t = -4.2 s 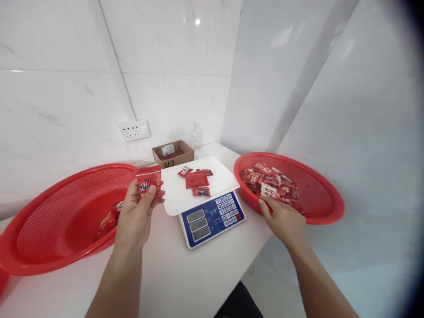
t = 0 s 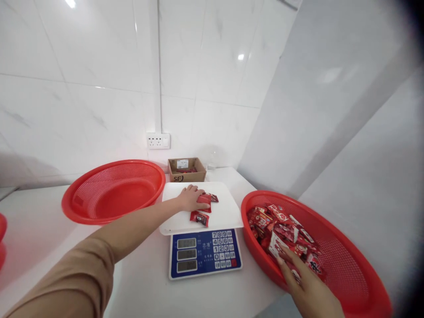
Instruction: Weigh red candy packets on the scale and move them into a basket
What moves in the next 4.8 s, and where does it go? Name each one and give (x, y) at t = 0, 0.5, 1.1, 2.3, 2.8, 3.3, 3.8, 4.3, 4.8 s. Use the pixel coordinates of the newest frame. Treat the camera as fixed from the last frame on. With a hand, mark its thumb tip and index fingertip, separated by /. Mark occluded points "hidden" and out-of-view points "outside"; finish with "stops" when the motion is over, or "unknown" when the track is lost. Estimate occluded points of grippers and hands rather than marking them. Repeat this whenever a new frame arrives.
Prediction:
plain red candy packets: (204, 202) (180, 188) hidden hidden hidden hidden hidden hidden hidden
red candy packet with yellow edge: hidden hidden hidden hidden hidden hidden (272, 204) (205, 195) (188, 196)
red candy packet with gold lettering: hidden hidden hidden hidden hidden hidden hidden (213, 201) (197, 204)
left hand: (210, 206)/(205, 193) (184, 190)/(182, 183) (201, 214)/(202, 191) unknown
right hand: (278, 258)/(279, 248) (281, 261)/(278, 250) (281, 261)/(278, 250) (282, 260)/(275, 247) (280, 232)/(281, 218) (265, 217)/(268, 211) (269, 207)/(271, 207) (207, 195)/(211, 195) (207, 203)/(205, 196)

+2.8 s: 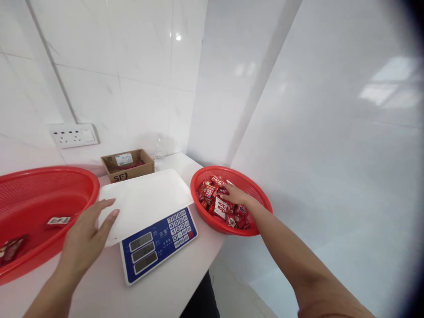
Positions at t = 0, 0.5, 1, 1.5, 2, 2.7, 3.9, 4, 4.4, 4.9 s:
red candy packet with yellow edge: hidden hidden (213, 177) (155, 188) (136, 195) stops
red candy packet with gold lettering: hidden hidden hidden (154, 193) (136, 201) (139, 207) stops
pinkish red candy packet: hidden hidden hidden hidden (166, 200) (167, 189) stops
left hand: (114, 211)/(113, 201) (120, 215)/(119, 206) (119, 217)/(119, 208) (112, 217)/(114, 208) (108, 217)/(111, 207) (111, 217)/(111, 208) (118, 218)/(117, 209) stops
right hand: (221, 196)/(221, 186) (210, 190)/(211, 184) (211, 181)/(213, 180) (155, 187)/(159, 186) (156, 195)/(153, 189) (188, 182)/(183, 177) (221, 193)/(216, 190) (215, 197)/(213, 196) (208, 202)/(209, 202) (190, 179)/(192, 180)

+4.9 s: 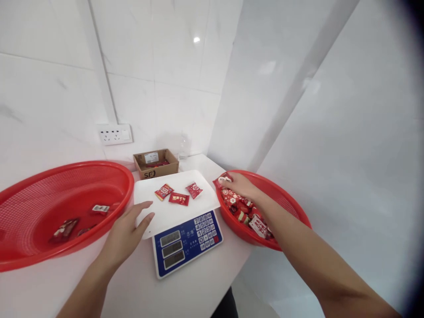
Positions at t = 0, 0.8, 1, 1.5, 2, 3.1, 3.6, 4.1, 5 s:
pinkish red candy packet: (193, 190) (190, 192) (189, 193) (185, 197) (185, 197) (185, 197) (194, 193) (191, 192) (199, 190)
red floral candy packet: (222, 181) (200, 204) (200, 204) (200, 204) (200, 204) (170, 198) (182, 195) stops
dark red candy packet with white logo: hidden (169, 181) (169, 181) (169, 181) (174, 181) (180, 181) stops
right hand: (219, 181)/(219, 183) (186, 197)/(184, 193) (191, 189)/(191, 186) (179, 178)/(178, 175) (172, 187)/(171, 188) (175, 204)/(168, 195) (196, 195)/(190, 189) (192, 195)/(186, 191) (246, 226)/(241, 219)

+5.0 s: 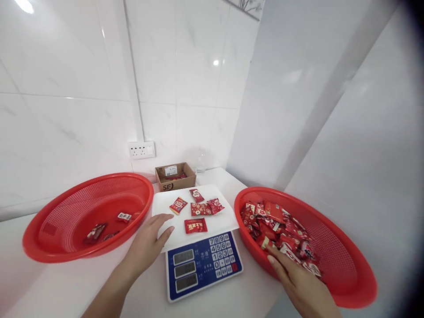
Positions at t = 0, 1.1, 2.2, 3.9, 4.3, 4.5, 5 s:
red plastic basket: (91, 216) (91, 216) (91, 216) hidden (64, 258) (82, 254) (82, 254)
red floral candy packet: (201, 208) (201, 208) (201, 208) (201, 208) (201, 208) (201, 208) (182, 205)
left hand: (171, 227)/(173, 218) (183, 210)/(185, 202) (165, 218)/(177, 209) unknown
right hand: (272, 256)/(266, 246) (272, 260)/(266, 246) (273, 259)/(267, 247) (283, 256)/(282, 249) stops

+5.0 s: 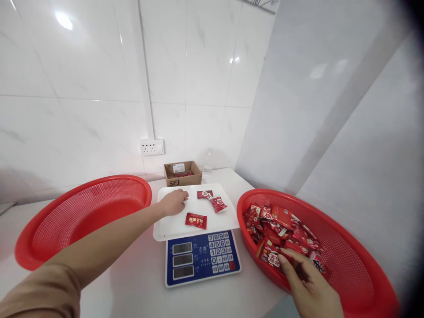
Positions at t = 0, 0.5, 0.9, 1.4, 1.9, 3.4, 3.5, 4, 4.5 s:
pinkish red candy packet: (218, 204) (218, 204) (220, 208) (217, 186) (209, 195) hidden hidden hidden hidden
dark red candy packet with white logo: (205, 194) (205, 194) (205, 193) hidden hidden hidden hidden hidden (65, 220)
handful of red candy packets: hidden hidden hidden hidden hidden hidden hidden (287, 221) (245, 197)
left hand: (190, 205)/(189, 199) (196, 227)/(200, 215) (212, 214)/(223, 208) (218, 196)/(219, 188) (212, 199)/(212, 192) (156, 221)/(158, 206) (166, 222)/(167, 206) (175, 222)/(177, 205) (171, 219)/(173, 205)
right hand: (280, 258)/(281, 251) (280, 257)/(281, 252) (280, 255)/(278, 249) (280, 256)/(277, 249) (280, 255)/(277, 249) (249, 226)/(251, 203) (261, 238)/(264, 210) (290, 225)/(279, 215) (245, 189)/(247, 183)

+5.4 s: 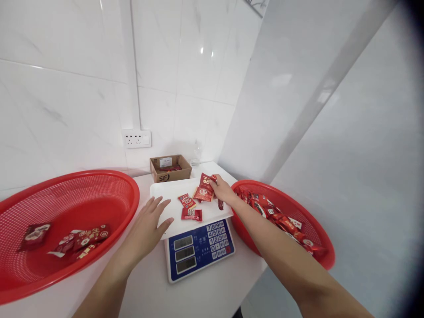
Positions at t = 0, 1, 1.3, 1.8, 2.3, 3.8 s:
handful of red candy packets: (205, 188) (215, 190) (203, 190) (187, 220) (158, 213) (189, 239)
left hand: (171, 217)/(169, 201) (169, 216)/(168, 200) (185, 221)/(182, 198) (187, 224)/(191, 215) (162, 206)/(161, 201) (197, 246)/(193, 210)
right hand: (209, 180)/(209, 180) (206, 181)/(209, 184) (196, 183)/(195, 186) (185, 208)/(178, 200) (200, 202)/(201, 189) (185, 257)/(183, 232)

